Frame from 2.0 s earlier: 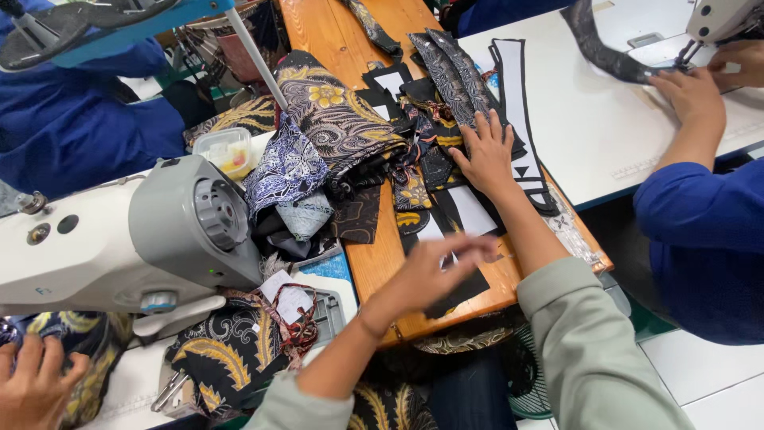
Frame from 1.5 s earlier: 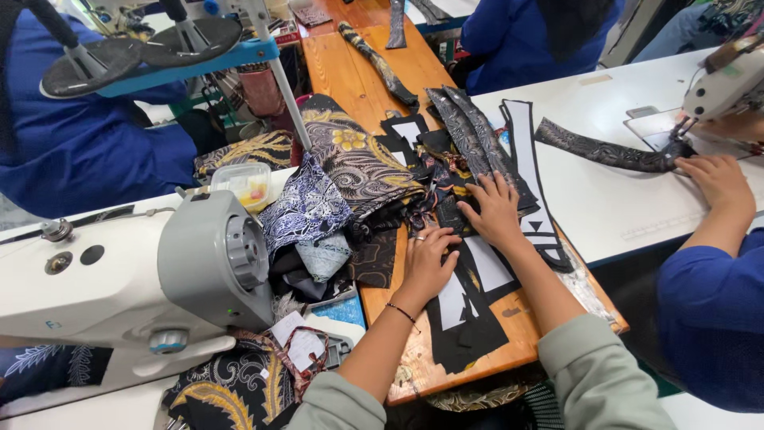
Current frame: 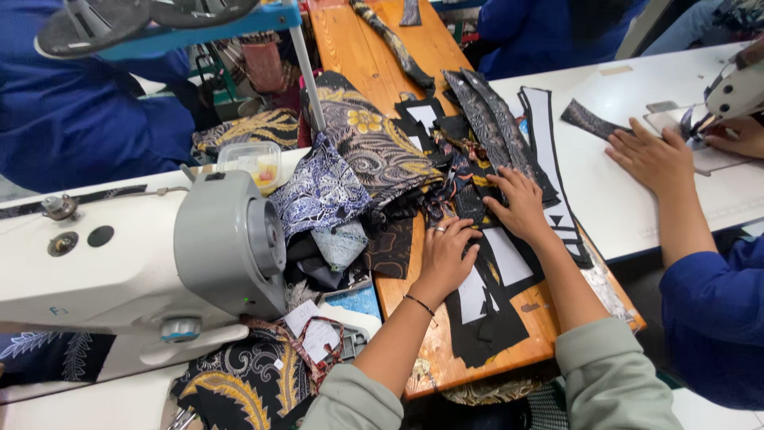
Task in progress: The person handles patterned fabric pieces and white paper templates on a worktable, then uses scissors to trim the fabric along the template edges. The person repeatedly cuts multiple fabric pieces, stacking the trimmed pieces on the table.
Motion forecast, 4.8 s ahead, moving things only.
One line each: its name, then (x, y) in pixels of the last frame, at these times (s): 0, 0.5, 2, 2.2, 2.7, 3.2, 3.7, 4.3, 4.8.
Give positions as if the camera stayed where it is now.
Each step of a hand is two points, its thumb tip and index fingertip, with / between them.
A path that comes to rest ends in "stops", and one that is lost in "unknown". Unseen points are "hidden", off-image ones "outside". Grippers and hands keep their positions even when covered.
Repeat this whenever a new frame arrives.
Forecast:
stack of black batik pieces with white templates: hidden hidden (423, 64) (423, 64) (423, 64) (410, 56) (427, 60) (414, 69) (416, 72)
left hand: (476, 247)/(477, 236) (476, 247)/(477, 236) (475, 245)/(475, 233) (476, 241)/(476, 226) (477, 236)/(474, 218) (479, 235)/(473, 221) stops
right hand: (486, 200)/(491, 177) (514, 174)/(493, 177) (431, 176)/(433, 155) (415, 139)/(386, 117) (384, 72)/(401, 33) (423, 77)/(430, 61) (433, 66)/(442, 61) (426, 63)/(432, 61) (439, 97)/(432, 67)

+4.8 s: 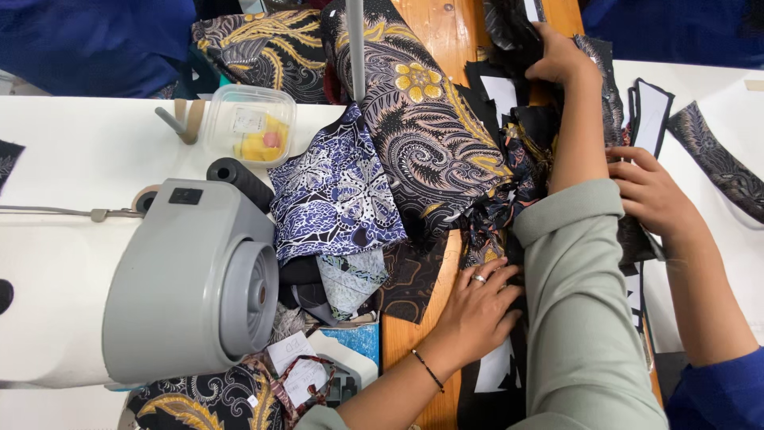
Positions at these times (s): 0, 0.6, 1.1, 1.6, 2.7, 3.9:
stack of black batik pieces with white templates: (513, 29) (502, 38) (545, 42) (498, 46) (566, 266) outside
left hand: (516, 316)/(517, 295) (514, 315)/(518, 293) (514, 317)/(517, 296) (514, 318)/(518, 297) (441, 315)/(513, 303) outside
right hand: (528, 71)/(537, 22) (514, 82)/(529, 32) (564, 43)/(568, 28) (489, 76)/(509, 62) (650, 341)/(662, 332) outside

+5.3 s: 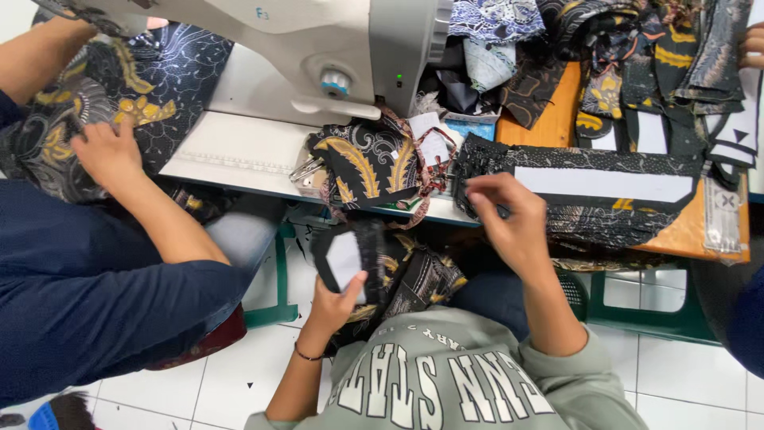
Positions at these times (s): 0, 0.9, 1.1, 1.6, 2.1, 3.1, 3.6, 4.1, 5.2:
single black batik piece with white template: (349, 260) (317, 162) (313, 160) (302, 163) (360, 271) (496, 267) (520, 331) (521, 331) (543, 214)
blue-handled scissors: hidden (348, 189) (348, 189) (409, 240) (558, 313) (660, 367) (716, 397) (727, 365) (694, 303)
folded black batik cloth with yellow leaves: (364, 165) (358, 142) (364, 139) (369, 138) (356, 140) stops
left hand: (362, 279)/(362, 269) (321, 162)/(350, 164) (314, 164)/(339, 147) (303, 162)/(329, 167) (368, 261)/(393, 262) (499, 292)/(516, 278) (500, 349)/(502, 333) (457, 327)/(448, 306) (534, 230)/(536, 222)
right hand: (474, 197)/(473, 183) (374, 172)/(371, 158) (376, 187)/(359, 168) (428, 230)/(409, 212) (542, 267)/(537, 244) (525, 306)/(555, 268) (615, 352)/(660, 331) (633, 334)/(670, 328) (615, 268)/(649, 271)

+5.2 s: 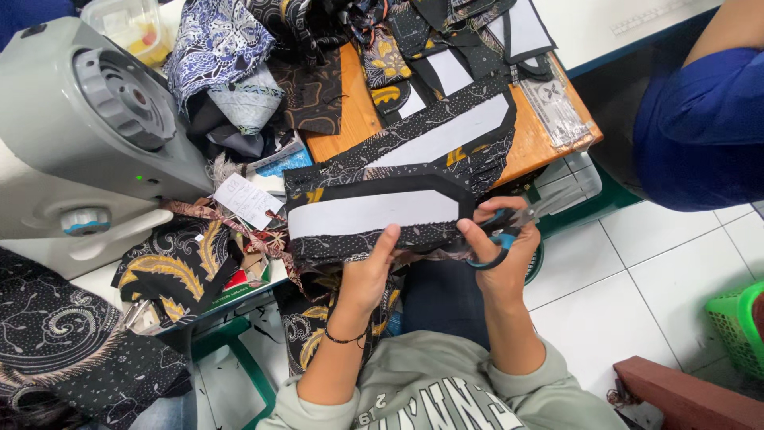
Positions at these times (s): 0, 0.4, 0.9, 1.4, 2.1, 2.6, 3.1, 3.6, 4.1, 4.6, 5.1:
single black batik piece with white template: (380, 215) (351, 210) (349, 211) (367, 225) (367, 227) (363, 228) (364, 228) (369, 229) (372, 232) (381, 247) (386, 249)
blue-handled scissors: (523, 217) (532, 207) (489, 231) (452, 265) (459, 266) (456, 271) (458, 267) (467, 264) (467, 269) (476, 273) (482, 268)
left hand: (388, 231)/(390, 219) (326, 234)/(331, 217) (377, 227)/(407, 235) (406, 242)/(432, 242) (398, 249)/(426, 239) (395, 248)/(419, 233) (395, 246)/(424, 233) (402, 247)/(441, 243) (387, 242)/(400, 218) (398, 249)/(422, 231) (408, 250)/(429, 232)
right hand: (461, 223)/(486, 206) (475, 214)/(500, 194) (442, 254)/(454, 218) (425, 289)/(430, 252) (434, 287)/(438, 260) (427, 288)/(436, 261) (432, 285)/(443, 264) (439, 287)/(452, 261) (440, 291)/(452, 267) (450, 293)/(457, 262) (453, 285)/(468, 267)

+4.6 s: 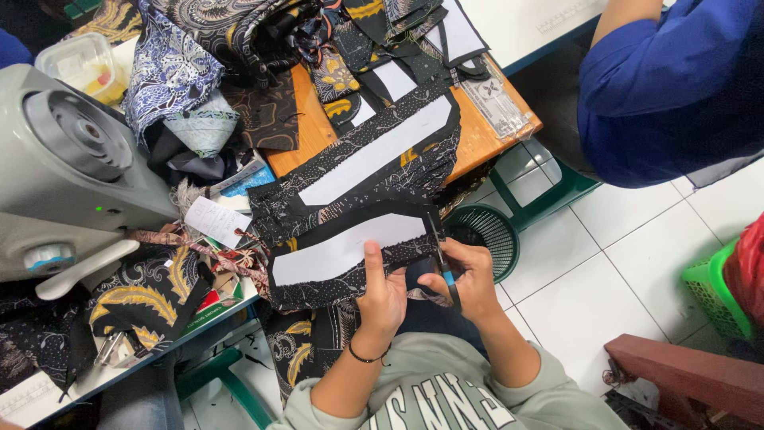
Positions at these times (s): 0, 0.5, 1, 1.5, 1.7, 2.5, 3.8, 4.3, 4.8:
single black batik piece with white template: (351, 248) (357, 250) (361, 252) (358, 239) (356, 236) (360, 240) (362, 250) (367, 251) (387, 230)
blue-handled scissors: (442, 259) (448, 253) (452, 252) (473, 258) (467, 271) (460, 263) (461, 263) (459, 259) (488, 236)
left hand: (367, 248)/(389, 228) (378, 248)/(396, 228) (382, 252)/(408, 236) (375, 244)/(388, 226) (377, 241)/(391, 227) (382, 250)/(397, 247) (392, 256)/(406, 252) (399, 259)/(411, 261) (413, 251)/(411, 215)
right hand: (418, 281)/(424, 252) (421, 274)/(436, 256) (427, 273)/(438, 254) (459, 291)/(456, 262) (453, 302)/(452, 270) (445, 294)/(448, 268) (445, 293)/(450, 265) (442, 287)/(454, 263) (440, 260)/(452, 233)

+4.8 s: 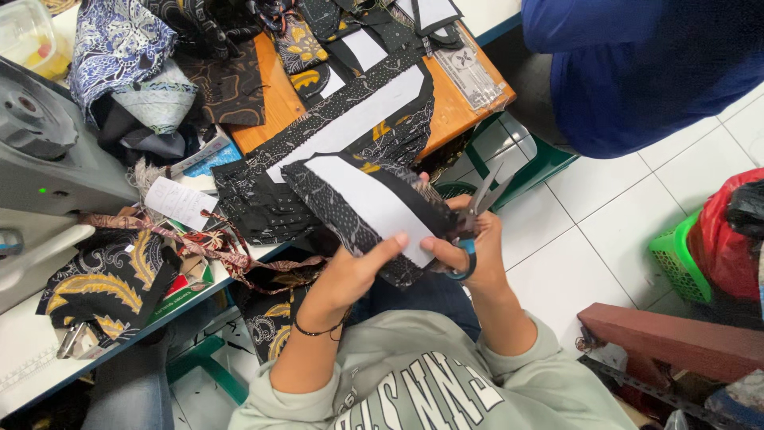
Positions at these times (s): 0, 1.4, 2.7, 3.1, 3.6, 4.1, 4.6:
single black batik piece with white template: (370, 209) (312, 210) (311, 194) (314, 196) (320, 197) (323, 197) (315, 195)
blue-handled scissors: (473, 215) (390, 255) (406, 254) (408, 255) (405, 251) stops
left hand: (397, 230)/(395, 193) (314, 230)/(313, 204) (322, 226)/(324, 204) (330, 228)/(340, 218) (340, 236)/(353, 226) (346, 236)/(353, 219) (330, 225)/(336, 209)
right hand: (425, 239)/(437, 212) (370, 284)/(379, 258) (388, 284)/(399, 257) (389, 284)/(397, 256) (386, 281)/(396, 250) (385, 277)/(396, 242) (383, 277)/(394, 240)

